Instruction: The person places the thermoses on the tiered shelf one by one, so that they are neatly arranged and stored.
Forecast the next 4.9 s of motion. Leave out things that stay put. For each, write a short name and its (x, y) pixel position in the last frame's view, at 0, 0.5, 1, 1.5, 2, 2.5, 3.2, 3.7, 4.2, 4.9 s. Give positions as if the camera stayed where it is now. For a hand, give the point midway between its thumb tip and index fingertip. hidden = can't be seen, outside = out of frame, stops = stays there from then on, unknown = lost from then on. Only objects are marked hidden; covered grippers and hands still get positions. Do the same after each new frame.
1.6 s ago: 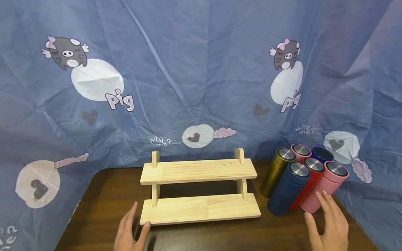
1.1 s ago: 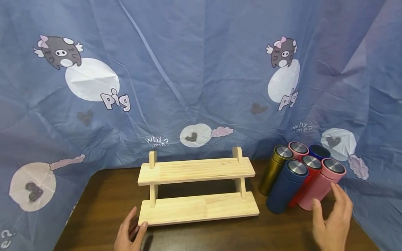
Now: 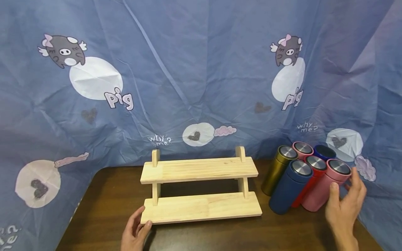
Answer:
pink thermos: (325, 185) (322, 186) (322, 186) (322, 186) (323, 186) (329, 186) (344, 184) (346, 189) (331, 196) (287, 196)
right hand: (335, 173) (328, 170) (327, 171) (326, 171) (327, 171) (335, 171) (353, 169) (359, 173) (343, 176) (295, 176)

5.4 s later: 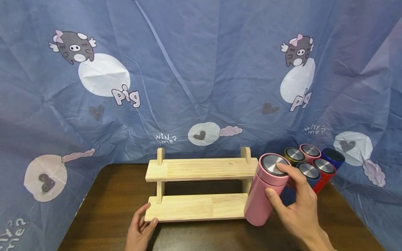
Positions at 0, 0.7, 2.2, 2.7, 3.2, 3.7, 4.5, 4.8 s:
pink thermos: (265, 190) (231, 179) (190, 145) (182, 141) (177, 142) (176, 143) (173, 143) (172, 143)
right hand: (269, 173) (231, 162) (189, 127) (181, 123) (176, 124) (175, 127) (170, 126) (172, 126)

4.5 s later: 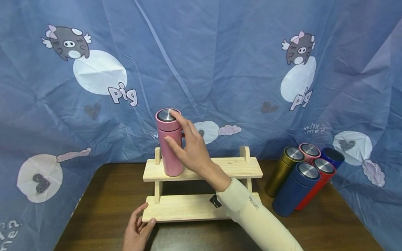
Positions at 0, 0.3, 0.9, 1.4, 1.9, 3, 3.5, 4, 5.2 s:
right hand: (168, 125) (170, 125) (179, 127) (186, 137) (199, 148) (244, 173) (262, 185) (287, 193) (300, 178)

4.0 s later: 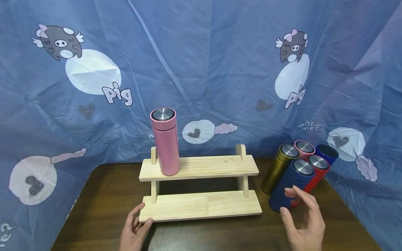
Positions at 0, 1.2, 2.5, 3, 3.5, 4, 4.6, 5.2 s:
matte navy blue thermos: (291, 184) (291, 184) (288, 186) (289, 186) (289, 186) (291, 186) (291, 185) (282, 178)
right hand: (282, 189) (295, 175) (289, 176) (289, 176) (289, 176) (292, 176) (293, 174) (286, 167)

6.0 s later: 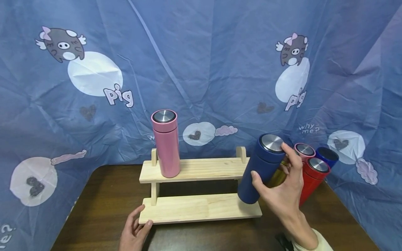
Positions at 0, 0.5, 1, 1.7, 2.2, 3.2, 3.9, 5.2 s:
matte navy blue thermos: (260, 169) (249, 163) (237, 158) (220, 153) (209, 146) (205, 143) stops
right hand: (264, 158) (253, 150) (239, 143) (221, 138) (210, 132) (205, 130) (204, 130) (231, 141)

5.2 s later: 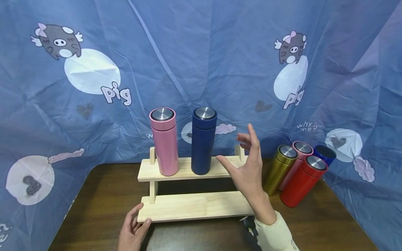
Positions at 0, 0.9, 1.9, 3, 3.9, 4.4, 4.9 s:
right hand: (230, 140) (254, 157) (267, 158) (295, 151) (310, 151) (307, 157) (305, 162)

